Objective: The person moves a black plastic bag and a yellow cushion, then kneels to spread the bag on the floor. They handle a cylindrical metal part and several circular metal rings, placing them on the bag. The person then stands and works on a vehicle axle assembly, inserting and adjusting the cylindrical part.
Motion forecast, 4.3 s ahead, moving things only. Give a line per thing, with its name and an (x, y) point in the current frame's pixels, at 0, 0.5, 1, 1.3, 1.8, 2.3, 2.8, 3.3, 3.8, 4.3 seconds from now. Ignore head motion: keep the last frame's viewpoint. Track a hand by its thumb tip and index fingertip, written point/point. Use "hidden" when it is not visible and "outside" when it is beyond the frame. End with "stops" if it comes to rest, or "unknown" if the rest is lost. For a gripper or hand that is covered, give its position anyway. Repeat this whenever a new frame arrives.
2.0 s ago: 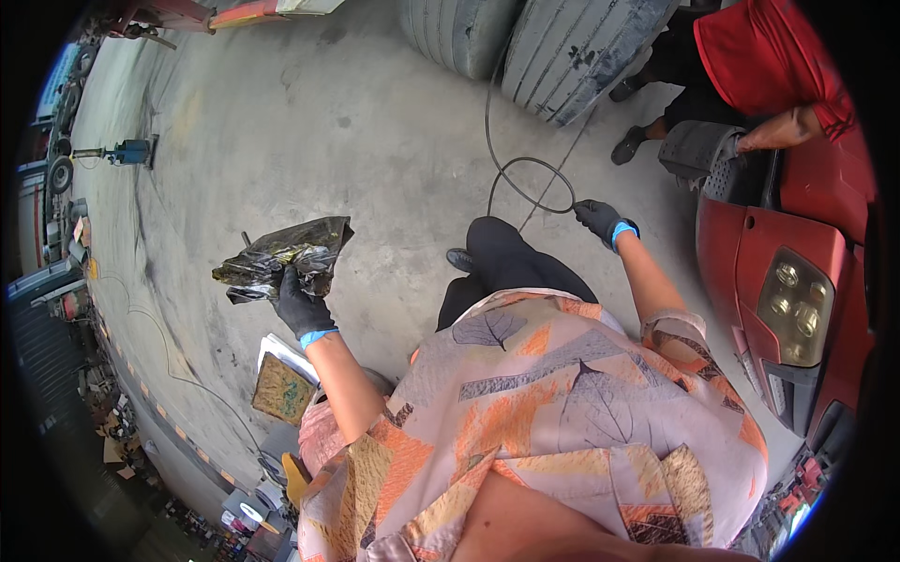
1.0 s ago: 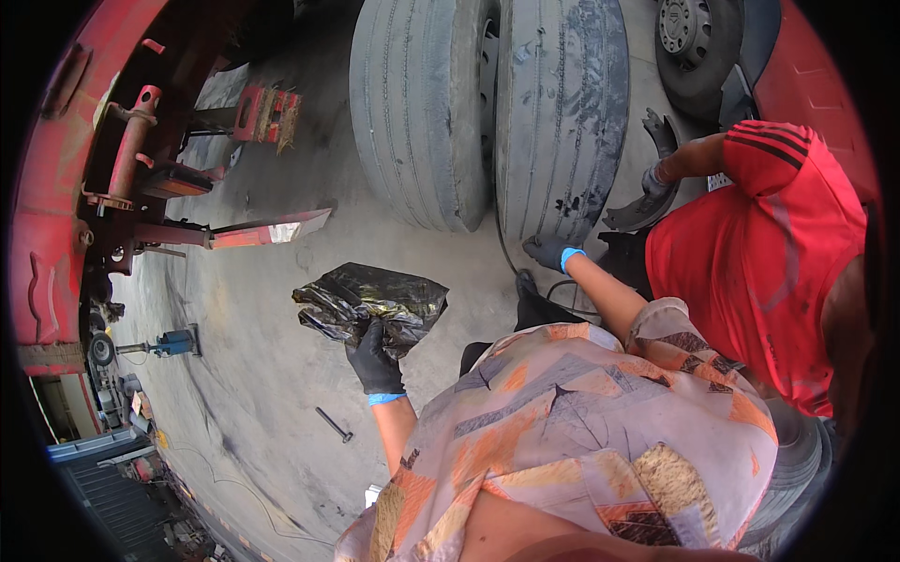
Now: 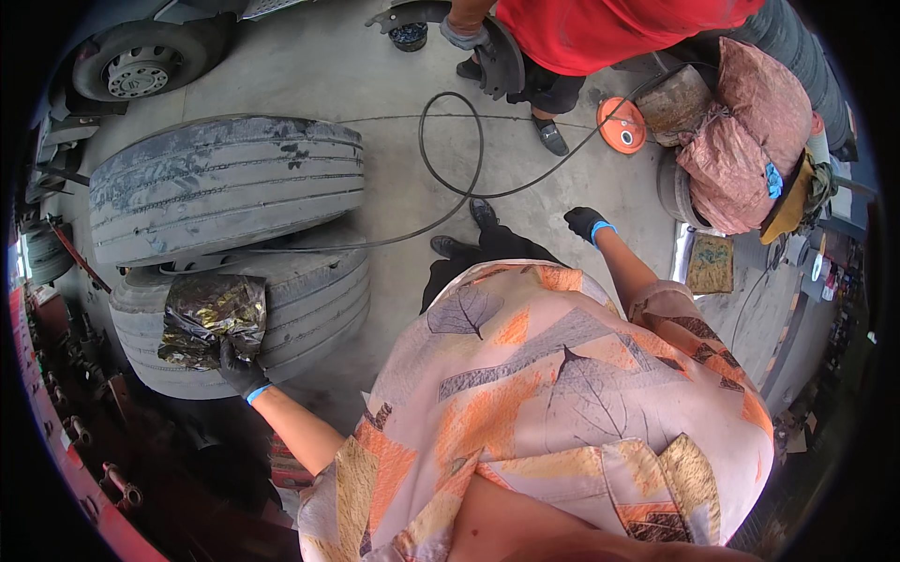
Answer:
black plastic bag: (214, 319) (211, 316) (210, 312) (222, 294) (240, 254) (273, 196) (349, 78) (409, 63) (555, 97) (689, 135)
left hand: (243, 347)/(227, 336) (246, 346)/(221, 337) (238, 344)/(220, 334) (261, 300)/(241, 291) (315, 216)/(293, 200) (346, 174)/(325, 150) (378, 115)/(361, 83) (410, 98)/(400, 62) (551, 128)/(547, 101) (688, 138)/(688, 129)
right hand: (566, 221)/(568, 223) (563, 255)/(561, 259) (560, 267)/(558, 274) (570, 278)/(567, 288) (571, 285)/(566, 294) (593, 298)/(587, 302) (598, 320)/(592, 324) (586, 336)/(583, 333) (624, 316)/(620, 311) (647, 333)/(649, 330)

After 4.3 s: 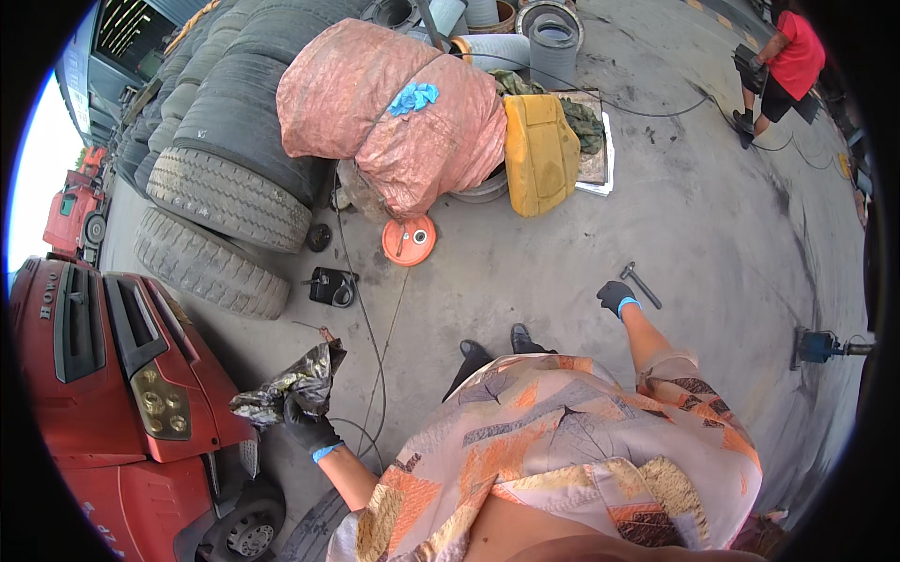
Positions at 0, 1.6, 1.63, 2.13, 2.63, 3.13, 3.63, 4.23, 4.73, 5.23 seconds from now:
black plastic bag: (292, 386) (516, 292) (520, 291) (534, 270) (585, 313) (595, 328) (578, 332) (596, 338) (554, 323) (567, 367)
long black hose: (374, 344) (374, 344) (374, 344) (374, 344) (374, 344) (374, 344) (557, 85) (556, 75) (529, 5) (519, 15)
left hand: (292, 396)/(289, 385) (518, 285)/(504, 292) (518, 282)/(505, 289) (543, 270)/(528, 278) (586, 307)/(574, 319) (601, 324)/(589, 334) (582, 336)/(578, 331) (596, 343)/(588, 339) (564, 326)/(553, 329) (570, 369)/(560, 369)
right hand: (604, 305)/(602, 300) (673, 113)/(670, 112) (670, 110)/(669, 112) (635, 94)/(640, 100) (589, 75)/(589, 76) (545, 88)/(542, 83) (554, 83)/(552, 78) (553, 78)/(555, 81) (528, 8)/(530, 10) (511, 18)/(515, 24)

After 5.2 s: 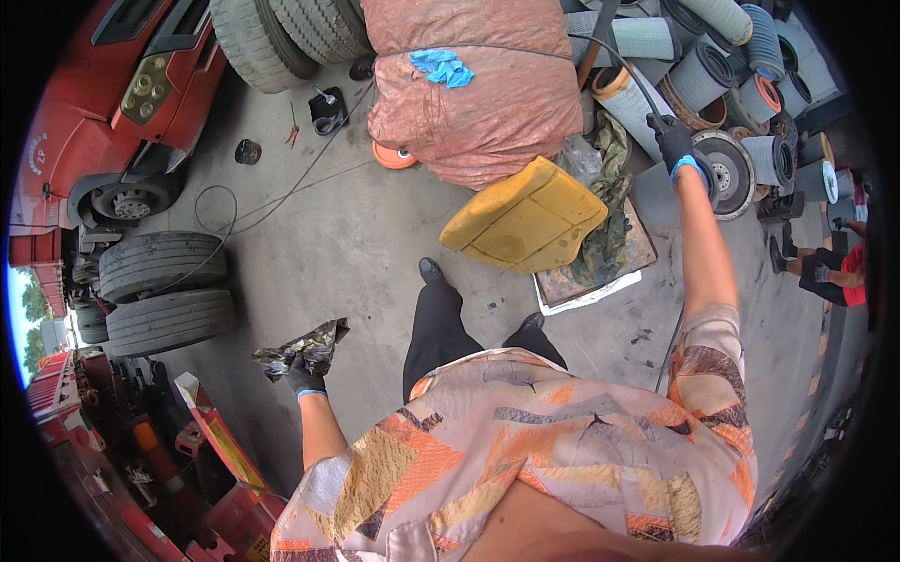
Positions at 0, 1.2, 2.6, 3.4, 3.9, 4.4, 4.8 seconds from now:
black plastic bag: (301, 350) (236, 210) (233, 131) (210, 239) (226, 201) (224, 217) (237, 260)
long black hose: (660, 124) outside outside (482, 266) (481, 410) (474, 449) (476, 474)
left hand: (297, 354)/(301, 345) (233, 210)/(241, 205) (226, 137)/(230, 131) (210, 252)/(208, 246) (213, 215)/(222, 208) (206, 223)/(221, 212) (218, 268)/(230, 256)
right hand: (644, 114)/(645, 124) outside outside/(444, 6) (457, 265)/(467, 287) (467, 400)/(473, 412) (470, 450)/(472, 458) (476, 477)/(477, 484)

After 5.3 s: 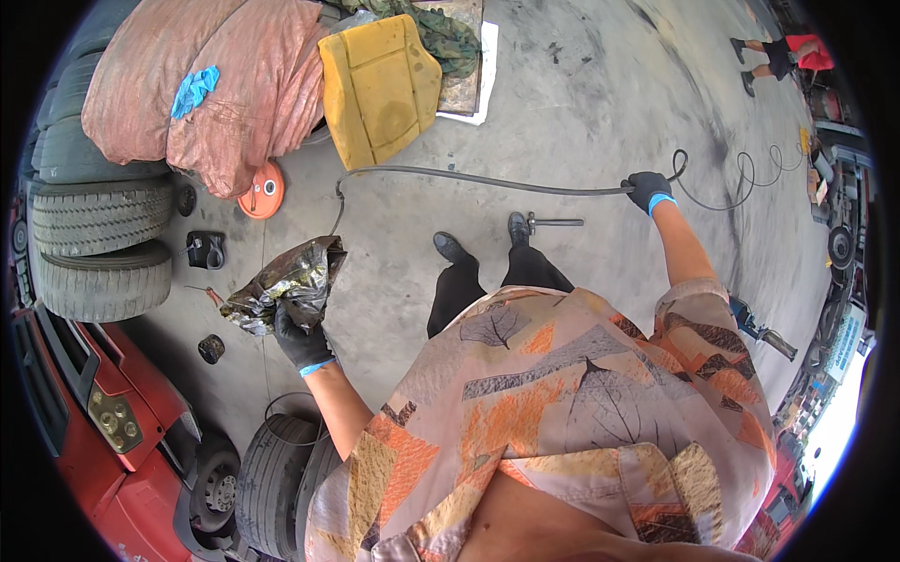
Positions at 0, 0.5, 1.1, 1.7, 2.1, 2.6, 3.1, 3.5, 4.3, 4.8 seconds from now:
black plastic bag: (287, 285) (380, 336) (458, 316) (478, 333) (485, 340) (419, 343) (452, 329) (429, 310) (406, 318) (441, 273)
long black hose: (626, 190) (666, 202) (654, 195) (667, 150) (534, 315) stops
left hand: (280, 307)/(281, 291) (378, 357)/(376, 338) (460, 337)/(451, 316) (486, 357)/(474, 339) (496, 353)/(489, 348) (419, 354)/(408, 339) (467, 334)/(451, 327) (429, 324)/(423, 309) (408, 328)/(399, 316) (439, 292)/(438, 281)
right hand: (629, 185)/(634, 190) (679, 198)/(682, 199) (681, 201)/(679, 202) (684, 147)/(686, 134) (628, 201)/(625, 189) (597, 203)/(599, 206) (627, 254)/(626, 260) (614, 281)/(611, 287) (585, 227)/(578, 226) (597, 231)/(590, 230)

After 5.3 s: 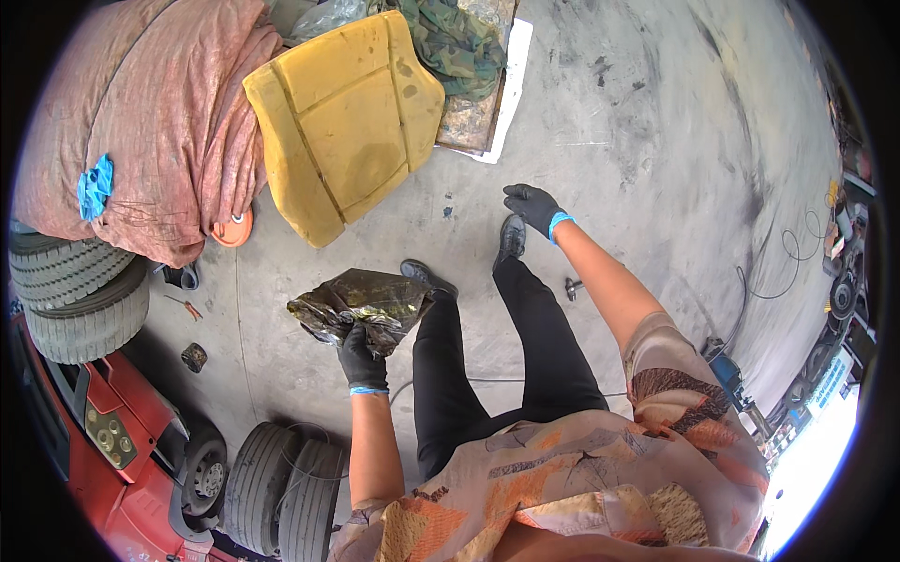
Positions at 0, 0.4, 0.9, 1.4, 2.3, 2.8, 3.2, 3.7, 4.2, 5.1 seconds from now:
black plastic bag: (361, 308) (356, 296) (346, 310) (343, 340) (315, 360) (302, 342) (324, 344) (323, 344) (313, 352) (293, 378)
yellow foam cushion: (345, 124) (345, 124) (340, 123) (329, 151) (416, 217) hidden hidden hidden hidden hidden
left hand: (358, 327)/(358, 313) (357, 317)/(359, 309) (352, 329)/(354, 326) (351, 355)/(353, 349) (316, 380)/(308, 363) (309, 362)/(294, 345) (327, 359)/(318, 342) (326, 359)/(325, 345) (314, 366)/(308, 348) (290, 387)/(294, 370)
right hand: (505, 200)/(504, 192) (478, 94)/(491, 81) (380, 56)/(377, 20) (347, 98)/(329, 81) (462, 222)/(465, 176) unknown

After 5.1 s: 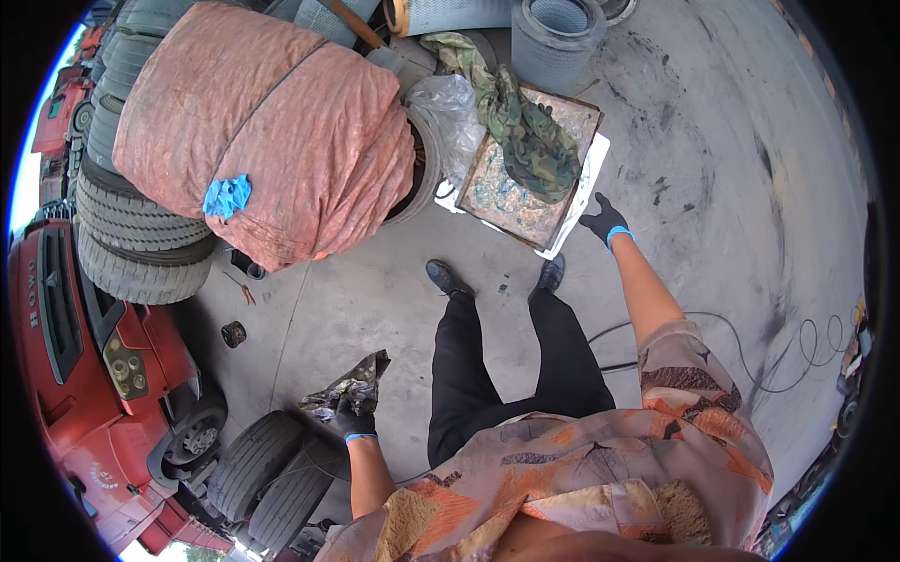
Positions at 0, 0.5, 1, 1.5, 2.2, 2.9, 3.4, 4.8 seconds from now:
black plastic bag: (347, 388) (331, 364) (325, 355) (318, 347) (332, 352) (338, 351) (349, 330) (381, 320)
camouflage cloth: (523, 129) (522, 133) (500, 75) outside (491, 44) hidden hidden hidden
loose black work gloves: hidden (517, 91) (517, 91) (517, 91) (517, 91) (513, 101) (568, 137) hidden
left hand: (344, 394)/(350, 382) (328, 371)/(334, 362) (321, 357)/(330, 351) (314, 352)/(323, 342) (326, 361)/(333, 355) (333, 363)/(341, 360) (341, 344)/(348, 341) (386, 345)/(384, 336)
right hand: (582, 221)/(598, 195) (547, 182)/(570, 164) (527, 51)/(523, 41) unknown

